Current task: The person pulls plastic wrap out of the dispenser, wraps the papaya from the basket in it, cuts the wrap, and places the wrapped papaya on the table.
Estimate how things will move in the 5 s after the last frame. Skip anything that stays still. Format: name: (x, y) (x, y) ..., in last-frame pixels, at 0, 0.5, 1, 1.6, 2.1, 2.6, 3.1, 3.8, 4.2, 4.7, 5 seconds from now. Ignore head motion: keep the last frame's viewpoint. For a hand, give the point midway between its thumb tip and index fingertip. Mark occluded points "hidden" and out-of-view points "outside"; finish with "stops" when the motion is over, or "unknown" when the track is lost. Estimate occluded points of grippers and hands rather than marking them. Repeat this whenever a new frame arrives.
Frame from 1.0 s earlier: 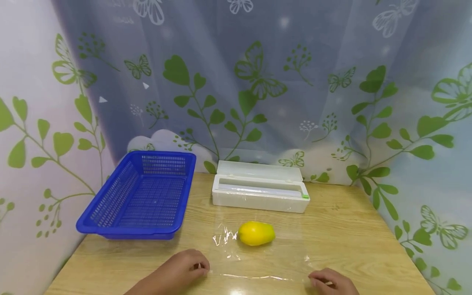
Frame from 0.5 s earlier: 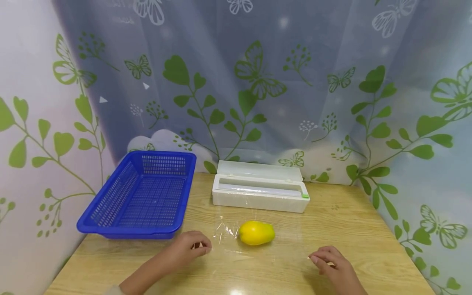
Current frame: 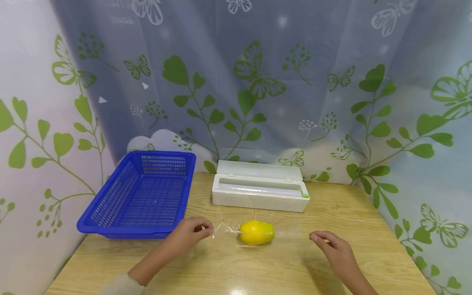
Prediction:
yellow papaya: (257, 233) (257, 233) (256, 227) (256, 226) (256, 223) stops
sheet of clear plastic wrap: (260, 228) (260, 224) (259, 219) stops
left hand: (214, 227) (218, 211) (220, 201) (219, 200) (220, 199) (219, 204) (219, 203) (219, 205) (219, 204) (217, 200) (235, 209)
right hand: (307, 230) (305, 218) (303, 209) (299, 206) (296, 207) (295, 212) (293, 214) (295, 215) (296, 213) (302, 212) (285, 216)

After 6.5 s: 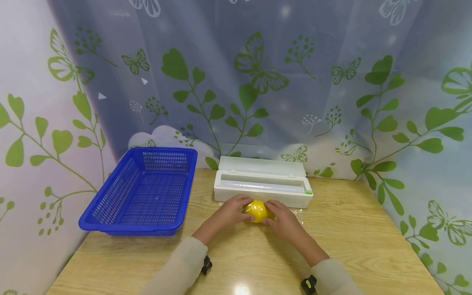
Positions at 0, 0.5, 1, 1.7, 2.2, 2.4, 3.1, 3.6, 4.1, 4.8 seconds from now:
left hand: (254, 205) (254, 201) (254, 201) (254, 199) (272, 192) (283, 191) (303, 191) (309, 190) (309, 190) (303, 189)
right hand: (262, 209) (262, 204) (263, 202) (268, 199) (299, 189) stops

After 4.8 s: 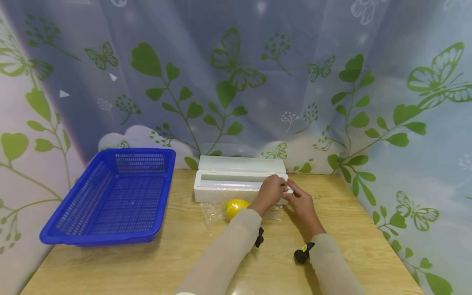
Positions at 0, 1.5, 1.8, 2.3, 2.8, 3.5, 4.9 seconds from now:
sheet of clear plastic wrap: (238, 209) (238, 209) (238, 209) (238, 209) (240, 210) (241, 209) (242, 218)
left hand: (284, 186) (207, 182) (203, 181) (201, 181) (206, 183) (207, 184) (207, 188)
right hand: (282, 184) (281, 185) (282, 184) (282, 185) (282, 185) (281, 188) (283, 195)

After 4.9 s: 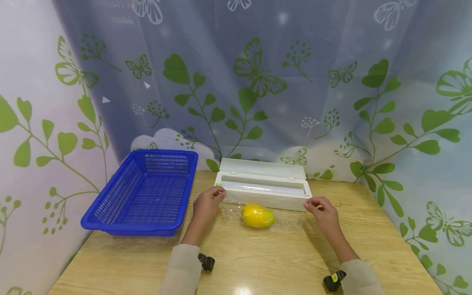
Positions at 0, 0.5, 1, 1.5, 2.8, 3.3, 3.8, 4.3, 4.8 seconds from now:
left hand: (227, 189) (225, 190) (226, 192) (227, 202) (231, 205) (230, 208) (233, 218) stops
right hand: (302, 200) (303, 198) (301, 200) (302, 208) (292, 214) (291, 213) (287, 218) (287, 223) (289, 216)

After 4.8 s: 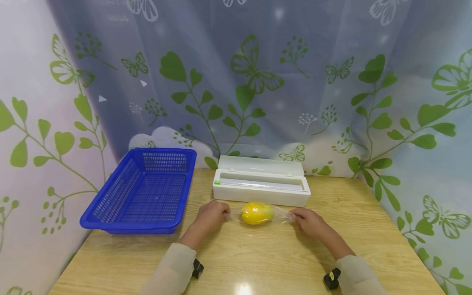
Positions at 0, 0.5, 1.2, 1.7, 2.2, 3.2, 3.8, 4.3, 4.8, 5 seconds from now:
sheet of clear plastic wrap: (258, 213) (258, 213) (257, 212) (258, 213) (259, 213) (255, 227) stops
left hand: (231, 212) (229, 211) (228, 208) (235, 199) (252, 206) stops
right hand: (288, 212) (285, 216) (285, 212) (280, 204) (258, 200) (259, 209) (258, 213) (259, 217) (252, 242) (250, 247)

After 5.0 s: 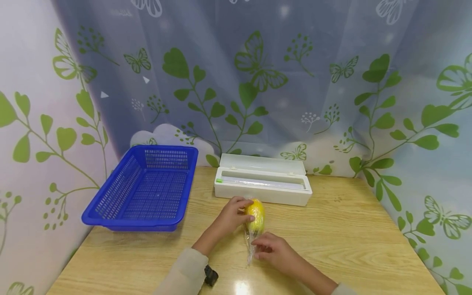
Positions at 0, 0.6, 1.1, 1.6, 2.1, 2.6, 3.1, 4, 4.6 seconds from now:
sheet of clear plastic wrap: (254, 225) (253, 225) (254, 219) (255, 217) stops
right hand: (252, 245) (248, 246) (251, 239) (252, 229) (255, 216) (254, 209) (255, 206) (256, 202) (255, 206)

